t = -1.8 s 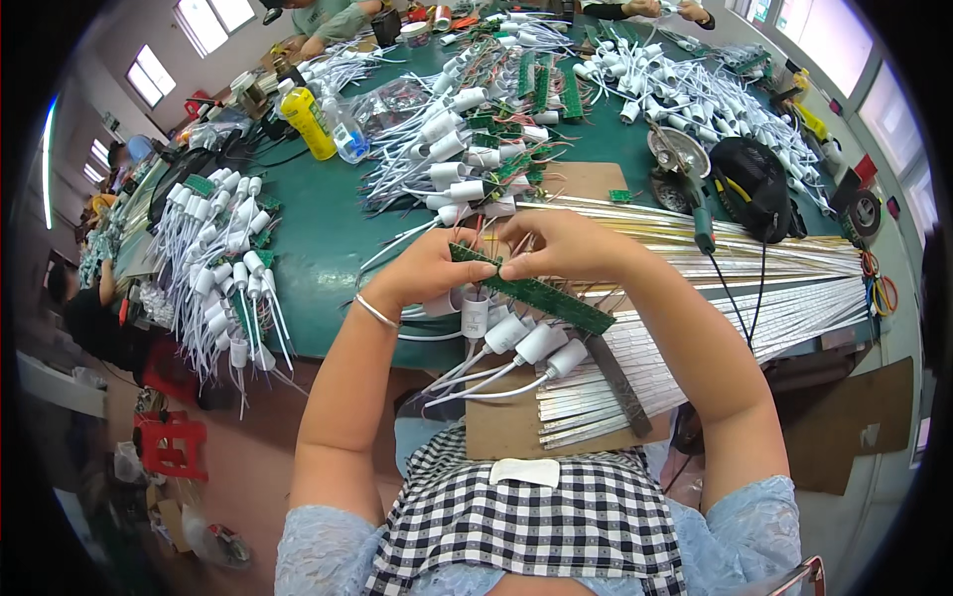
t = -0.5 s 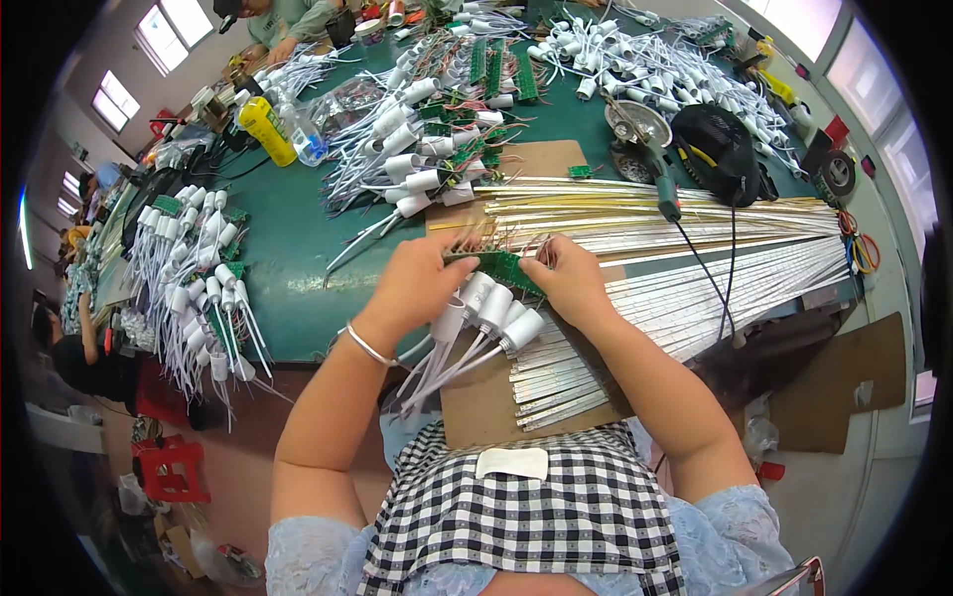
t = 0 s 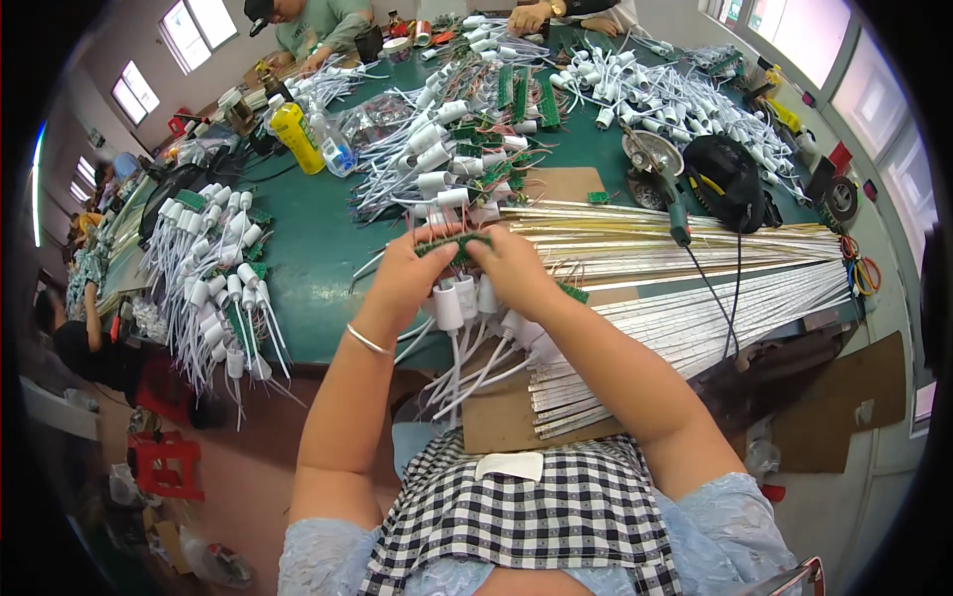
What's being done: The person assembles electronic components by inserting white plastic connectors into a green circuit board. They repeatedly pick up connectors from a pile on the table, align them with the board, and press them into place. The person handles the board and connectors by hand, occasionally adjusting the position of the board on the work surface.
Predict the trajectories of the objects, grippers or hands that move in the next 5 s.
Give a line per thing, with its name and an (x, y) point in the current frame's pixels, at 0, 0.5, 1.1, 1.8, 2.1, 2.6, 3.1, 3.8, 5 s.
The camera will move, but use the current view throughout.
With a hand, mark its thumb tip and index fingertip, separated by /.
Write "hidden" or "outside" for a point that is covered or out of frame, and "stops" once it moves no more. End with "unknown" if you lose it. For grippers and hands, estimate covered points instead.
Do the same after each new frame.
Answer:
green circuit board strip with white sockets: (456, 256) (438, 258) (438, 270) (396, 212) (453, 136) (456, 134) (456, 134) (456, 134) hidden
short green circuit board with white sockets: (548, 316) (548, 316) (548, 316) (548, 316) (548, 316) (548, 316) (545, 299) (496, 286) (478, 292)
left hand: (451, 249)/(457, 233) (439, 239)/(448, 224) (437, 226)/(448, 228) (405, 128)/(384, 108) (443, 115)/(447, 102) (464, 120)/(459, 113) (527, 287)/(524, 256) (498, 272)/(506, 253) (462, 243)/(481, 243)
right hand: (468, 251)/(473, 237) (441, 244)/(435, 233) (438, 248)/(443, 236) (388, 167)/(383, 163) (460, 89)/(453, 101) (641, 223)/(637, 218) (556, 297)/(553, 291) (501, 273)/(499, 260) (463, 272)/(466, 258)

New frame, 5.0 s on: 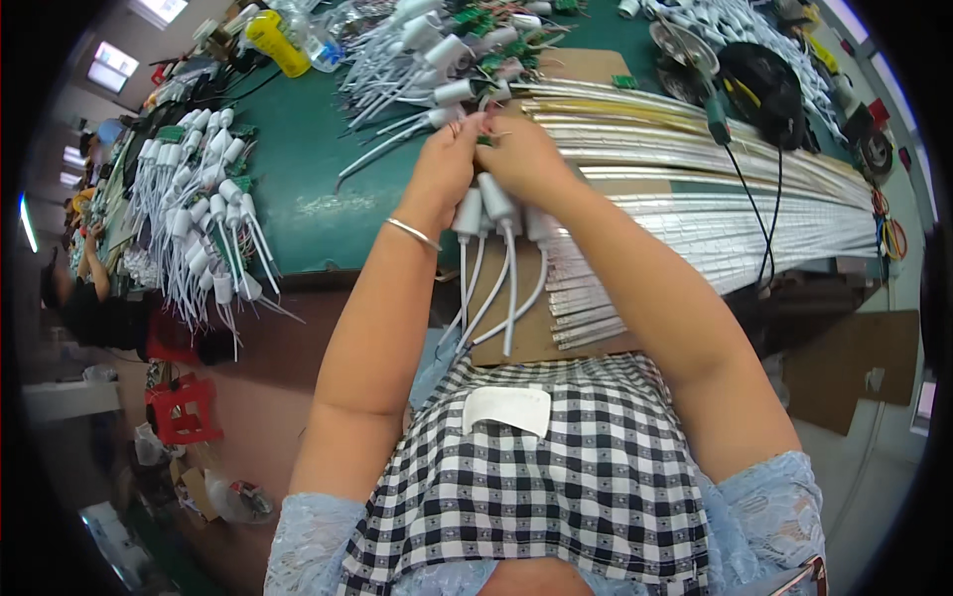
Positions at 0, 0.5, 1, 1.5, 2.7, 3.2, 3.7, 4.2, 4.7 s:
short green circuit board with white sockets: (488, 176) (401, 114) outside (426, 10) hidden hidden hidden hidden hidden
long green circuit board with white sockets: hidden hidden hidden hidden (340, 168) (390, 291) (399, 318) (440, 297) (442, 296)
left hand: (469, 121)/(491, 123) outside outside (322, 23)/(311, 6) (349, 287)/(314, 240) (365, 282)/(348, 268) (405, 282)/(247, 268) (420, 288)/(349, 198) (438, 297)/(412, 249)
right hand: (471, 152)/(474, 138) (360, 62)/(366, 53) outside (448, 0)/outside (313, 132)/(308, 140) (433, 331)/(417, 269) (358, 326)/(346, 302) (400, 253)/(422, 257) (403, 271)/(424, 263)

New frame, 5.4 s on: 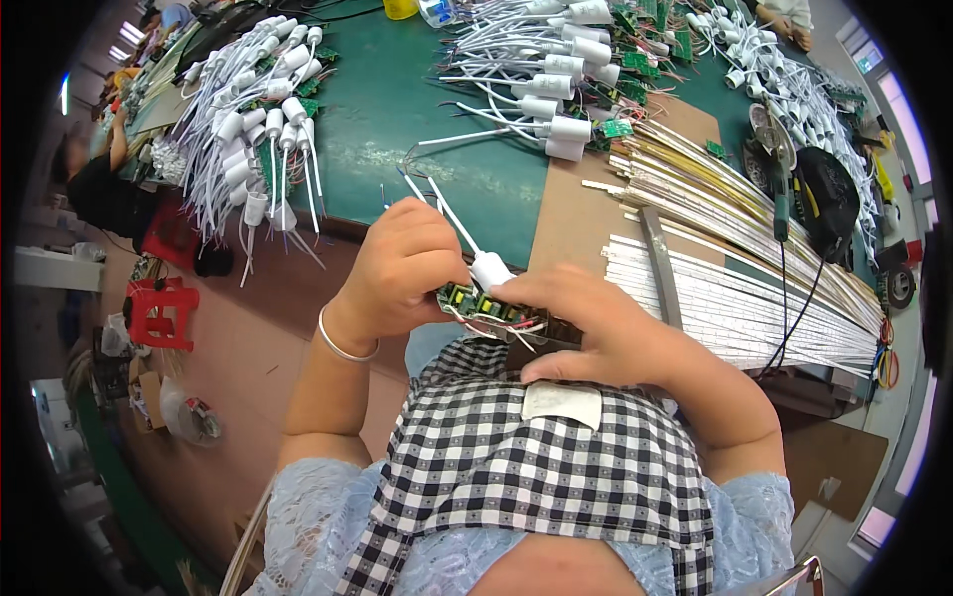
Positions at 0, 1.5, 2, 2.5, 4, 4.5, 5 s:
long green circuit board with white sockets: (503, 310) (524, 283) (540, 275) (532, 275) (554, 275) (554, 260) (559, 263)
left hand: (476, 309)/(460, 282) (515, 299)/(496, 257) (512, 277)/(497, 251) (518, 291)/(505, 262) (523, 271)/(508, 243) (530, 255)/(506, 224) (428, 132)/(434, 95)
right hand: (526, 377)/(498, 294) (553, 305)/(551, 288) (605, 331)/(594, 254) (595, 334)/(596, 297) (605, 314)/(607, 288) (633, 313)/(635, 251) (616, 289)/(619, 273)

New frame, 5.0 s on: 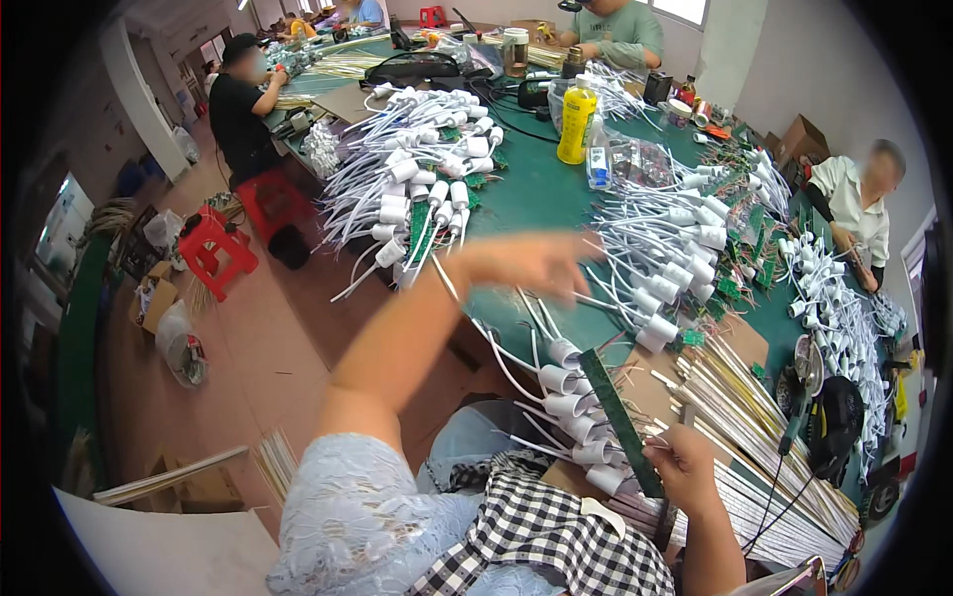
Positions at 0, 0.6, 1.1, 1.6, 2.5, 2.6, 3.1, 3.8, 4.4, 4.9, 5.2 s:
long green circuit board with white sockets: (610, 423) (614, 425) (613, 430) (622, 418) (650, 437) (647, 438) (645, 434) (631, 420) (628, 419) (624, 419) (619, 412)
left hand: (571, 288)/(580, 257) (470, 111)/(457, 104) (602, 403)/(628, 361) (615, 393)/(619, 364) (661, 416)/(648, 380) (662, 412)/(645, 378) (661, 417)/(642, 379) (641, 406)/(625, 375) (629, 388)/(617, 365) (617, 384)/(606, 358) (607, 380)/(597, 360)
right hand: (644, 456)/(651, 446) (651, 453)/(654, 452) (640, 462)/(645, 455) (733, 452)/(738, 450) (681, 394)/(698, 354) (668, 391)/(681, 375) (708, 396)/(722, 365) (717, 403)/(717, 407) (729, 396)/(726, 394) (677, 441)/(680, 421) (706, 433)/(702, 432)

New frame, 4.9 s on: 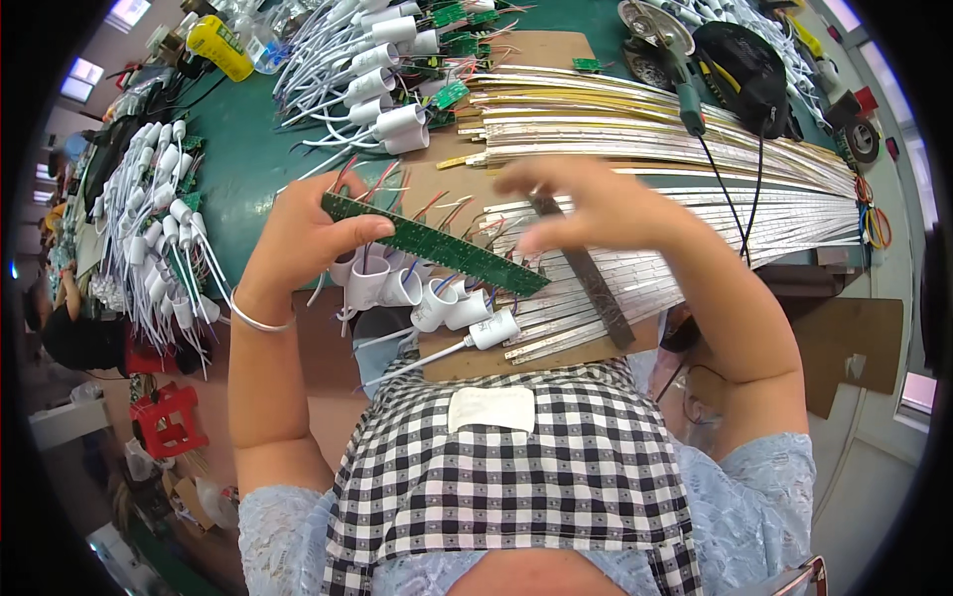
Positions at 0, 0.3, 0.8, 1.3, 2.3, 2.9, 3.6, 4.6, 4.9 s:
long green circuit board with white sockets: (435, 250) (426, 247) (426, 234) (414, 169) (434, 166) (418, 183) (407, 190) outside outside
left hand: (387, 227)/(354, 215) (374, 233)/(349, 225) (354, 221)/(336, 217) (369, 157)/(369, 137) (410, 126)/(421, 110) (403, 128)/(414, 113) (378, 138)/(398, 135) outside (450, 117)/(436, 98)
right hand: (516, 225)/(509, 195) (542, 189)/(543, 189) (560, 204)/(561, 203) (489, 129)/(493, 133) (426, 128)/(421, 116) (405, 146)/(414, 132) (384, 167)/(398, 148) outside (579, 149)/(594, 150)

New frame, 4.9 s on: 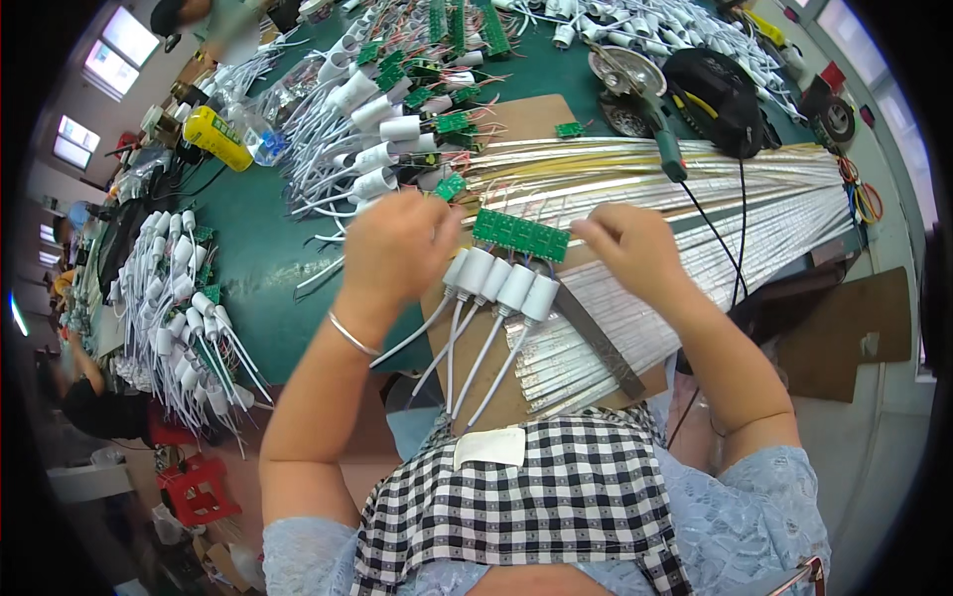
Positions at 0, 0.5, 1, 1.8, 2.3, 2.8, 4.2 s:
short green circuit board with white sockets: (517, 246) (479, 275) (466, 274) (459, 287) (397, 277) (370, 69) hidden
left hand: (450, 209)/(433, 191) (475, 254)/(459, 215) (460, 246)/(461, 234) (428, 243)/(448, 219) (372, 220)/(378, 196) outside (121, 248)/(118, 250)
right hand: (572, 222)/(586, 217) (507, 262)/(507, 239) (478, 255)/(471, 247) (439, 287)/(432, 262) (369, 252)/(379, 243) (369, 37)/(366, 42) (405, 198)/(383, 187)

